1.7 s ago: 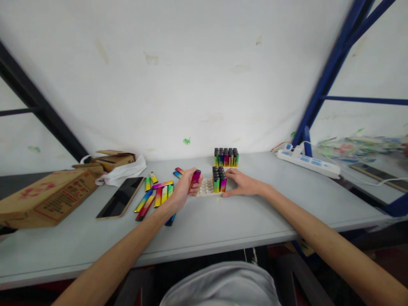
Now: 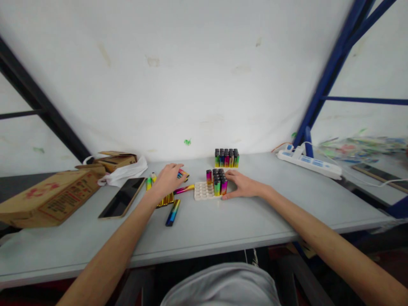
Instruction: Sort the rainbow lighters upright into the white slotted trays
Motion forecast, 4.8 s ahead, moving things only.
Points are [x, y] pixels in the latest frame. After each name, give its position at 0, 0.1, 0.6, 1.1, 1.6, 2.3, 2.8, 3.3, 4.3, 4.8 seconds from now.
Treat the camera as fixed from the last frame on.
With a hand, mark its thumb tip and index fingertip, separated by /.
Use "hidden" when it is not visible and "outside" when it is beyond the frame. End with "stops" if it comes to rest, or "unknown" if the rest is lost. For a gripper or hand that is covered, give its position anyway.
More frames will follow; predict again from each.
red and gold lighter: [184, 173] [183, 173] [182, 163] [192, 176] [194, 178] [195, 178] [209, 180] stops
left hand: [186, 174]/[184, 167] [187, 176]/[183, 168] [185, 169]/[183, 160] [199, 172]/[193, 158] [200, 169]/[202, 177] [199, 170]/[198, 179] [209, 181]/[211, 177] [209, 180]/[211, 173] [185, 174]/[183, 174] [191, 168]/[190, 163]

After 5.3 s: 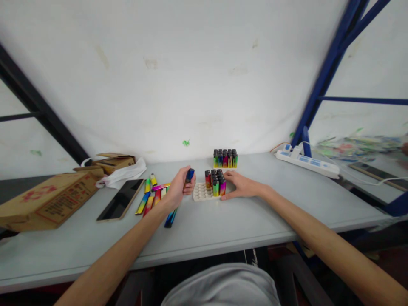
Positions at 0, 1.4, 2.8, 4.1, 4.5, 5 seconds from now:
blue and gold lighter: [189, 177] [208, 182] [208, 183] [208, 183] [208, 183] hidden
yellow gradient lighter: [154, 179] [154, 179] [166, 176] hidden [196, 176] [206, 182]
left hand: [191, 167]/[192, 181] [209, 183]/[210, 179] [162, 179]/[167, 168] unknown

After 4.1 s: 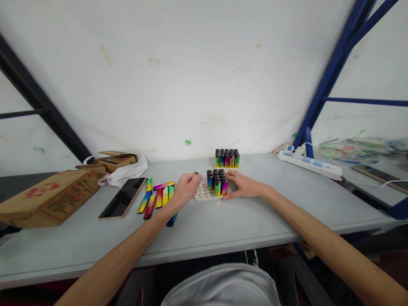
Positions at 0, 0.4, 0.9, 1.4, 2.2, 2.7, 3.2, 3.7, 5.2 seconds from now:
yellow gradient lighter: hidden [199, 175] [208, 182] [211, 185] [210, 186] [210, 186] [210, 186] [210, 186] hidden
green gradient lighter: [149, 184] [149, 184] [149, 184] [149, 184] [162, 173] [167, 167] [193, 177] [191, 178] [211, 189]
magenta and gold lighter: [164, 185] [164, 185] [164, 185] [164, 185] [164, 185] [164, 185] [164, 185] [164, 185] [172, 184]

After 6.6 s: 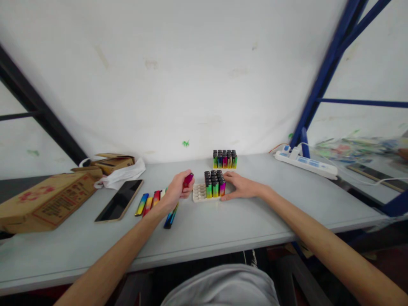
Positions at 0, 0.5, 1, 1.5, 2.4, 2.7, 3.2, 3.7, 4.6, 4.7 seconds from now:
magenta and gold lighter: [188, 180] [187, 181] [185, 181] [195, 180] [201, 178] stops
magenta and gold lighter: hidden hidden hidden hidden hidden [184, 189] [180, 171] [178, 172] [174, 177] [173, 177]
left hand: [193, 170]/[190, 185] [191, 175]/[189, 186] [189, 175]/[186, 186] [200, 175]/[199, 177] [196, 182]/[199, 177] [190, 190]/[187, 189] [187, 174]/[181, 171] [188, 169]/[185, 173] [178, 169]/[175, 179] [177, 168]/[174, 179]

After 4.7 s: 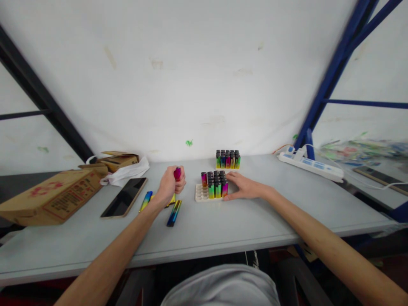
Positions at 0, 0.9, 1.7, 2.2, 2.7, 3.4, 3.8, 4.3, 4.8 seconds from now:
magenta and gold lighter: [177, 176] [187, 178] [203, 180] stops
blue and gold lighter: [146, 201] [146, 201] [146, 201] [146, 201] [149, 197] [152, 191] [157, 189] [163, 187] [161, 183]
dark red gradient lighter: [153, 201] [153, 201] [153, 201] [154, 199] [155, 198] hidden hidden [164, 192] [164, 192]
red and gold lighter: [161, 195] [161, 195] [161, 195] [161, 194] [161, 194] hidden hidden [172, 190] [172, 190]
yellow gradient lighter: hidden hidden hidden hidden [166, 198] hidden hidden [178, 189] [178, 189]
green gradient lighter: hidden hidden hidden hidden [172, 195] [171, 187] [178, 186] [185, 184] [185, 184]
blue and gold lighter: [174, 212] [174, 212] [174, 212] [174, 212] [175, 213] [175, 193] [182, 187] [189, 188] [189, 188]
left hand: [181, 167]/[178, 178] [192, 168]/[189, 174] [203, 179]/[200, 176] [197, 175]/[195, 171] [175, 220]/[180, 197] [180, 198]/[181, 185] [189, 189]/[186, 181] [169, 176]/[164, 177] [168, 178]/[168, 176]

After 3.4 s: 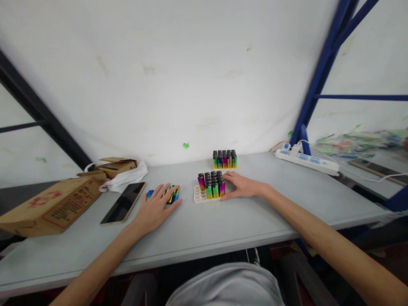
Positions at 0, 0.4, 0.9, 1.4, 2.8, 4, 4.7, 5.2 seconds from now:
blue and gold lighter: [149, 196] [155, 193] [161, 190] [159, 186] [188, 179] [202, 185] stops
green gradient lighter: [169, 190] [175, 189] [183, 186] stops
blue and gold lighter: [173, 196] [180, 189] [187, 190] stops
left hand: [178, 200]/[179, 187] [187, 191]/[184, 184] [167, 179]/[162, 180] [166, 181]/[166, 180] [193, 172]/[193, 177] [181, 172]/[181, 173] [171, 186]/[171, 184] [179, 185]/[176, 185]

